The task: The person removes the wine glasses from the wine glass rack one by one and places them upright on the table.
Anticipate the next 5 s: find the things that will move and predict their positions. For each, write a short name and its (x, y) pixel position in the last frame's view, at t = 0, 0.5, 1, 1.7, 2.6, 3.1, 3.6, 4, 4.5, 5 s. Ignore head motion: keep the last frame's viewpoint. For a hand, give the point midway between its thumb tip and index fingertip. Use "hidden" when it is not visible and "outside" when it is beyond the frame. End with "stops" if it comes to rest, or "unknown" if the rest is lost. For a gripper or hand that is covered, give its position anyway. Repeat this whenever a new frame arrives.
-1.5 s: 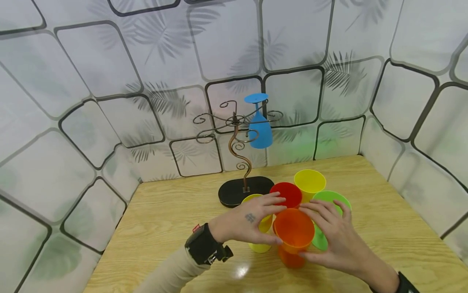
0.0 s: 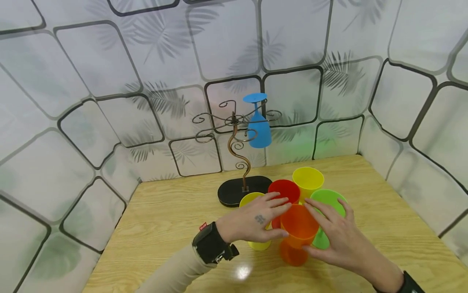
left hand: (290, 220) (291, 219) (286, 212) (269, 150) (264, 147) (261, 127) unknown

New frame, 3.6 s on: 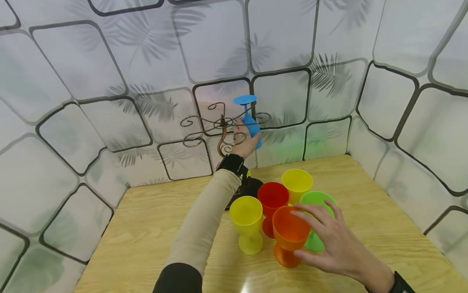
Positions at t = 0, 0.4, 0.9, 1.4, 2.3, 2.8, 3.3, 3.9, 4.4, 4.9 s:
blue plastic wine glass: (251, 123) (253, 123) (256, 125) (251, 125) (247, 125) (251, 123) (258, 125) (267, 128) (268, 131) (274, 135)

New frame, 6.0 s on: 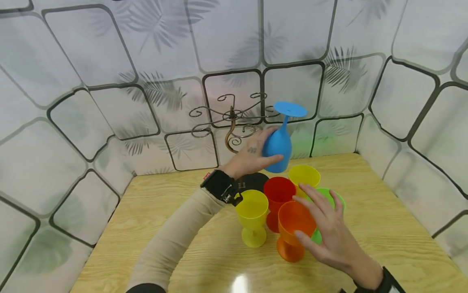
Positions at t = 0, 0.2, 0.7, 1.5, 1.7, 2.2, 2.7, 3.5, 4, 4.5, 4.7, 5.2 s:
blue plastic wine glass: (280, 142) (281, 144) (282, 150) (274, 161) (275, 163) (273, 172) (276, 189) (284, 187) (280, 187) (285, 191) (288, 191) (273, 214)
left hand: (279, 142) (280, 145) (279, 151) (271, 157) (271, 159) (273, 166) (277, 177) (262, 174) (264, 186) (267, 186) (268, 186) (269, 191)
right hand: (293, 213) (291, 202) (288, 190) (289, 184) (287, 185) (281, 191) (276, 198) (291, 193) (293, 189) (293, 193) (292, 196) (281, 206)

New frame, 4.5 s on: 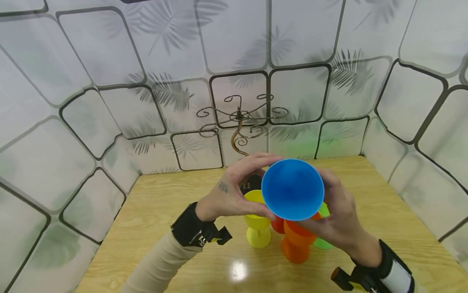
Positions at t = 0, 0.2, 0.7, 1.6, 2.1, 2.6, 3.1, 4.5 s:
blue plastic wine glass: (293, 190) (296, 191) (281, 214) (269, 230) (268, 238) (268, 245) stops
left hand: (276, 186) (278, 185) (278, 191) (268, 221) (266, 233) stops
right hand: (301, 193) (300, 196) (288, 205) (273, 227) (270, 235) (270, 241) stops

